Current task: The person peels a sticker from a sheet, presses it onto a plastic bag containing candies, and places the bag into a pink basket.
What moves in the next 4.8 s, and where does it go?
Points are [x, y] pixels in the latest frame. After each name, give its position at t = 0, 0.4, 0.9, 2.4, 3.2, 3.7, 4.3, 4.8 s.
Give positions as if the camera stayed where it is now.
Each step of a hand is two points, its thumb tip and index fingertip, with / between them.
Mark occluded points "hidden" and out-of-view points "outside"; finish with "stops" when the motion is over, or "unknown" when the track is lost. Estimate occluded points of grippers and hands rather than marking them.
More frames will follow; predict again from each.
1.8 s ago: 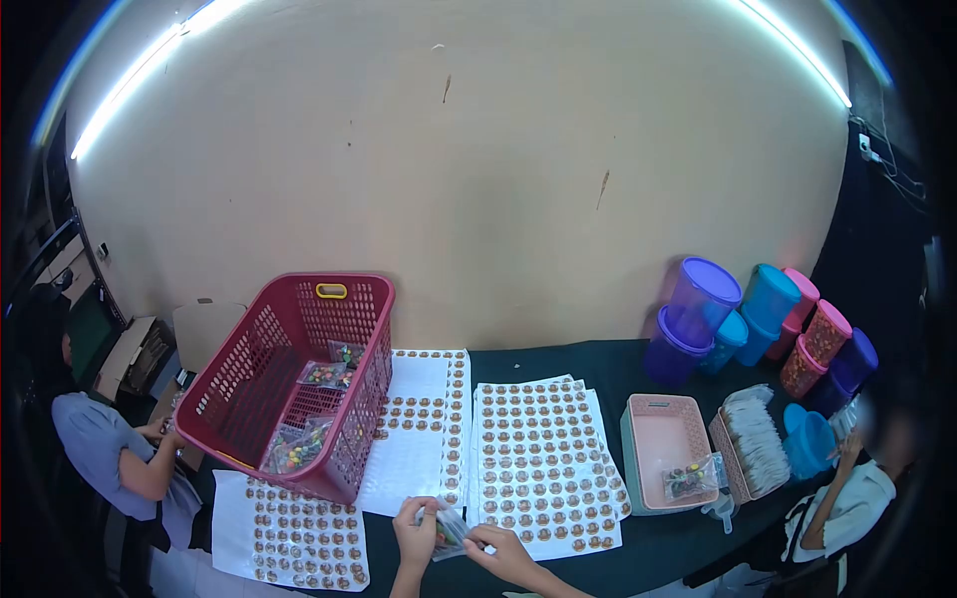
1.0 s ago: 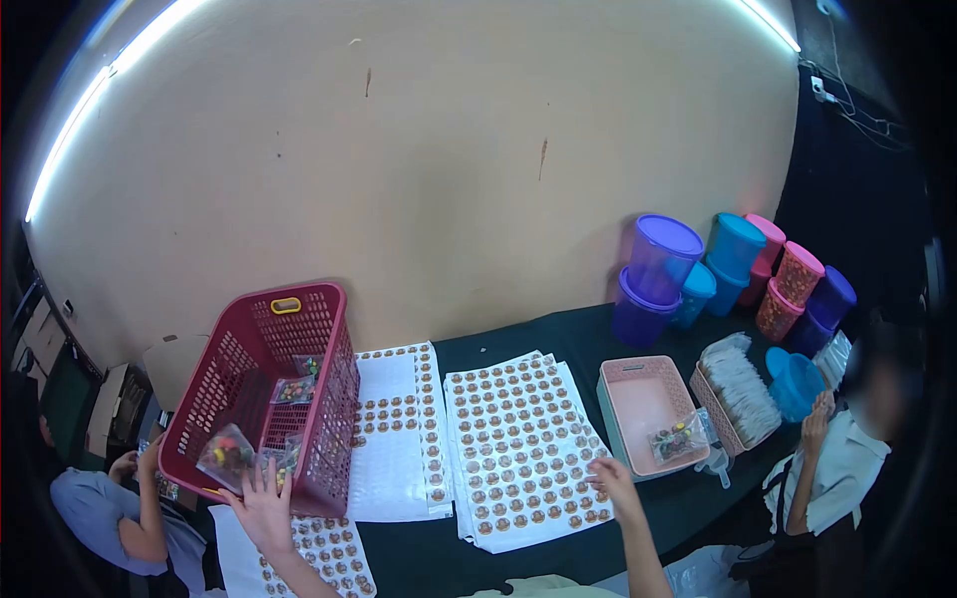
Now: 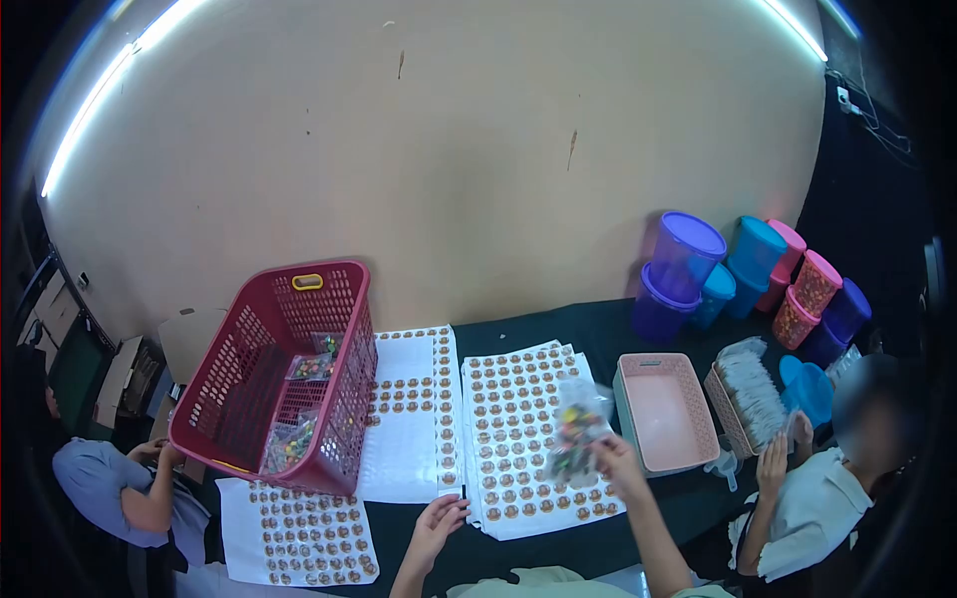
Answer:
clear bag of candies: [577, 437] [498, 505] [412, 480] [472, 490] [462, 493] [467, 495] [464, 498] [472, 498]
round brown sticker: hidden hidden [582, 498] [487, 504] [478, 507] [483, 508] stops
left hand: [454, 508]/[458, 499] [480, 515]/[488, 505] [404, 495]/[421, 483] [474, 510]/[469, 491] [472, 513]/[459, 490] [475, 514]/[467, 491] [474, 506]/[470, 494] [485, 518]/[479, 493]
right hand: [594, 447]/[591, 446] [520, 512]/[518, 512] [578, 508]/[586, 500] [495, 506]/[498, 490] [484, 509]/[494, 492] [485, 511]/[488, 493] [483, 513]/[487, 495] [495, 507]/[492, 491]

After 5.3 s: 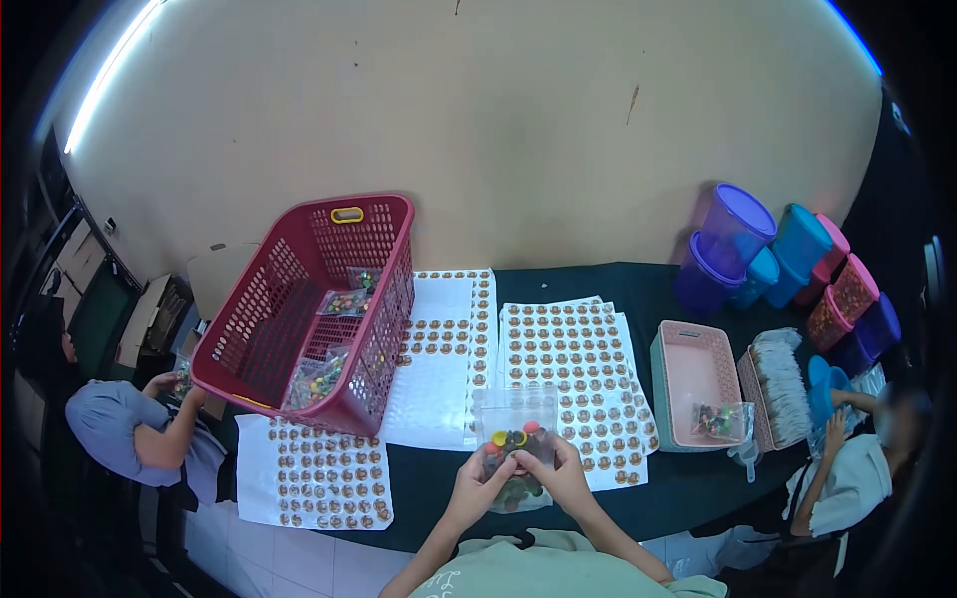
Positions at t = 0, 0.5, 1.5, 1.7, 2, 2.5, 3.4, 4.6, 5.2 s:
clear bag of candies: [516, 448] [518, 454] [506, 450] [510, 443] [515, 441] [517, 455] [519, 446] [490, 461] [490, 478]
left hand: [512, 463]/[511, 445] [511, 463]/[516, 452] [508, 453]/[510, 446] [510, 450]/[510, 441] [509, 451]/[509, 445] [514, 460]/[513, 452] [511, 460]/[511, 444] [450, 437]/[460, 441] [490, 459]/[487, 454]
right hand: [519, 457]/[523, 445] [524, 462]/[526, 445] [519, 465]/[517, 457] [519, 458]/[515, 449] [517, 450]/[518, 443] [524, 453]/[522, 448] [516, 467]/[526, 433] [501, 485]/[510, 460] [496, 471]/[501, 467]

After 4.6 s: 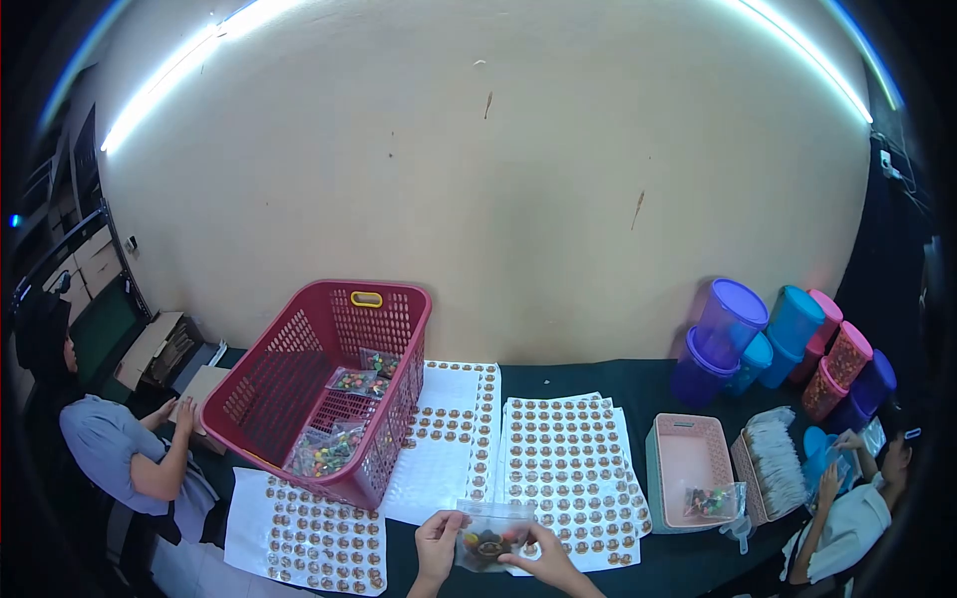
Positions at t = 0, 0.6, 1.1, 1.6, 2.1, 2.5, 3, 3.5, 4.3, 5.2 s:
clear bag of candies: [492, 538] [491, 553] [460, 538] [453, 526] [502, 510] [490, 535] [454, 528] [480, 537] [498, 544] [488, 511]
left hand: [457, 516]/[465, 520] [492, 537]/[490, 533] [448, 511]/[445, 510] [433, 500]/[433, 495] [500, 536]/[490, 514] [477, 531]/[482, 523] [439, 500]/[441, 503] [474, 521]/[476, 516] [499, 531]/[500, 529] [495, 538]/[486, 512]
right hand: [502, 559]/[510, 539] [499, 547]/[503, 544] [473, 547]/[487, 548] [472, 547]/[476, 543] [494, 529]/[496, 522] [494, 533]/[503, 527] [466, 536]/[474, 530] [506, 538]/[509, 538] [518, 533]/[517, 533] [568, 515]/[557, 524]

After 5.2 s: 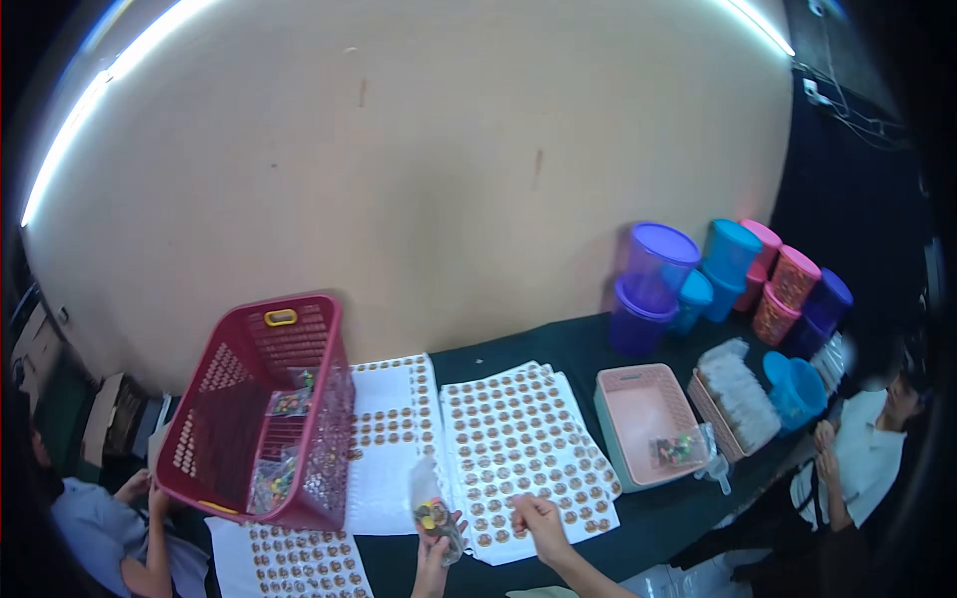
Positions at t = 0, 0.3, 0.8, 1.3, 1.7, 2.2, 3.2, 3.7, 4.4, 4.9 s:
clear bag of candies: [435, 513] [451, 514] [470, 512] [476, 507] [482, 488] [476, 504] [474, 524] [490, 504] [285, 424] [278, 452]
left hand: [448, 539]/[436, 513] [460, 545]/[457, 523] [460, 542]/[470, 546] [465, 541]/[474, 556] [469, 536]/[479, 548] [457, 546]/[466, 561] [471, 543]/[469, 530] [482, 553]/[483, 540] [279, 479]/[290, 470] [423, 517]/[429, 513]
right hand: [519, 501]/[510, 513] [482, 544]/[479, 554] [491, 537]/[497, 558] [487, 539]/[487, 556] [496, 537]/[489, 544] [493, 531]/[487, 543] [485, 537]/[482, 539] [494, 520]/[490, 516] [525, 523]/[518, 520] [537, 512]/[537, 520]

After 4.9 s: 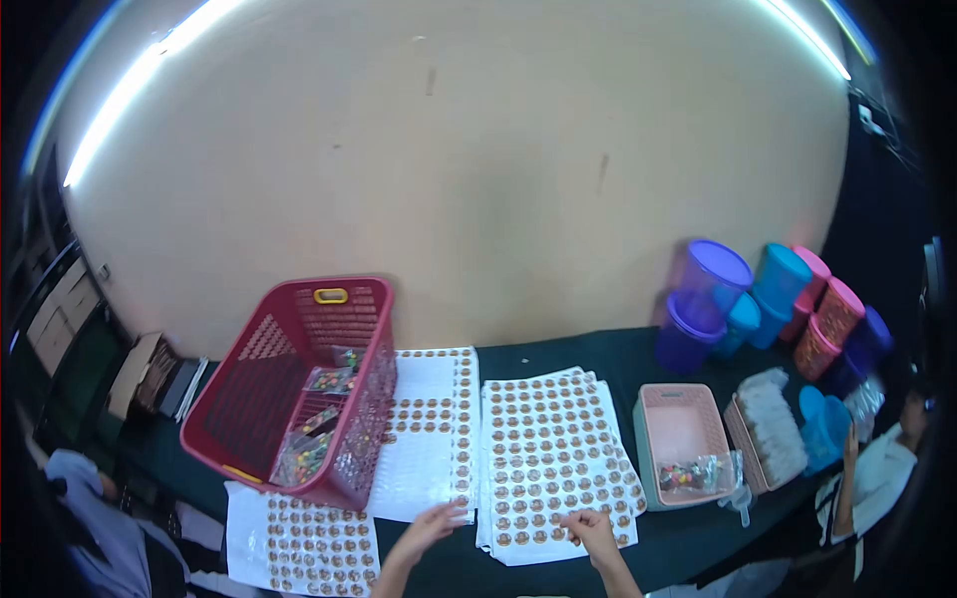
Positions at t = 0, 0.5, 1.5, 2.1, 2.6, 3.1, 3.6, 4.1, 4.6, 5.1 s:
clear bag of candies: [688, 475] [689, 474] [680, 449] [489, 507] [486, 519] [503, 532] [513, 518] [444, 508] [454, 516] [468, 510]
round brown sticker: hidden hidden hidden [610, 541] [610, 541] [610, 541] [610, 541] [610, 541] [608, 537] [585, 545]
left hand: [451, 510]/[457, 506] [493, 575]/[464, 542] unknown
right hand: [564, 519]/[563, 527] [711, 474]/[710, 467] [678, 463]/[692, 452] [525, 535]/[540, 500] [508, 559]/[499, 551] [504, 558]/[507, 533] [514, 536]/[513, 529] [567, 537]/[576, 524] [607, 539]/[615, 535] [600, 540]/[600, 540]

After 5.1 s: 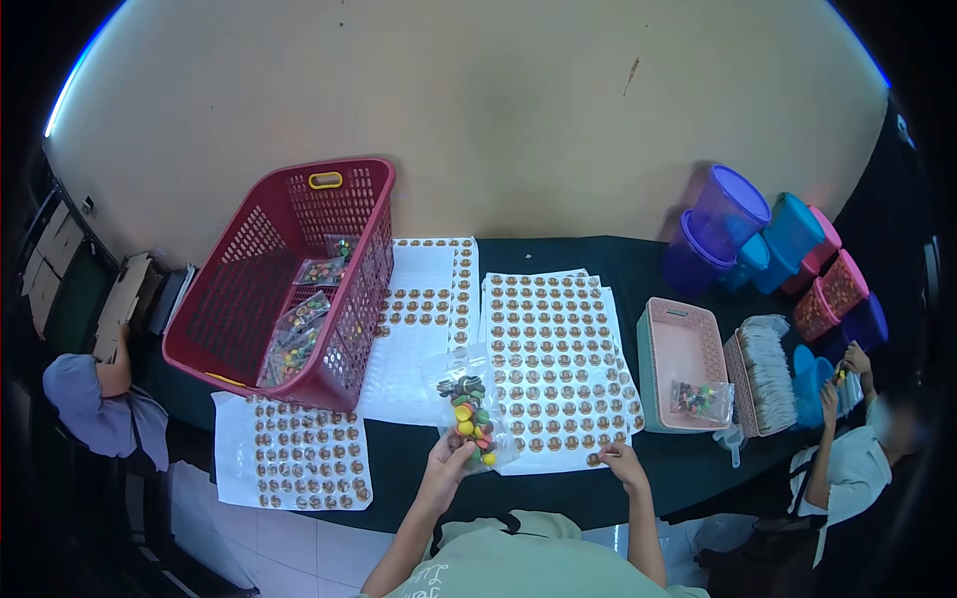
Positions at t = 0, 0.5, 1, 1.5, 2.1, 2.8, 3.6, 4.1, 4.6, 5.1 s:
clear bag of candies: [470, 410] [497, 413] [494, 416] [496, 415] [494, 421] [489, 423] [489, 421] [489, 424] [490, 421] [501, 414]
round brown sticker: [594, 459] [505, 437] [502, 441] [505, 441] [502, 452] [485, 459] [474, 454] hidden hidden hidden
left hand: [471, 444]/[475, 425] [498, 442]/[496, 415] [500, 449]/[486, 414] [497, 436]/[490, 413] [493, 438]/[491, 417] [487, 442]/[488, 422] [491, 446]/[489, 427] [490, 436]/[491, 427] [491, 427]/[492, 417] [492, 429]/[496, 424]
right hand: [599, 456]/[598, 456] [516, 428]/[523, 416] [518, 433]/[530, 425] [516, 433]/[530, 425] [514, 437]/[527, 430] [502, 443]/[512, 420] [507, 428]/[511, 425] [509, 425]/[509, 424] [508, 422]/[509, 421] [515, 415]/[515, 413]

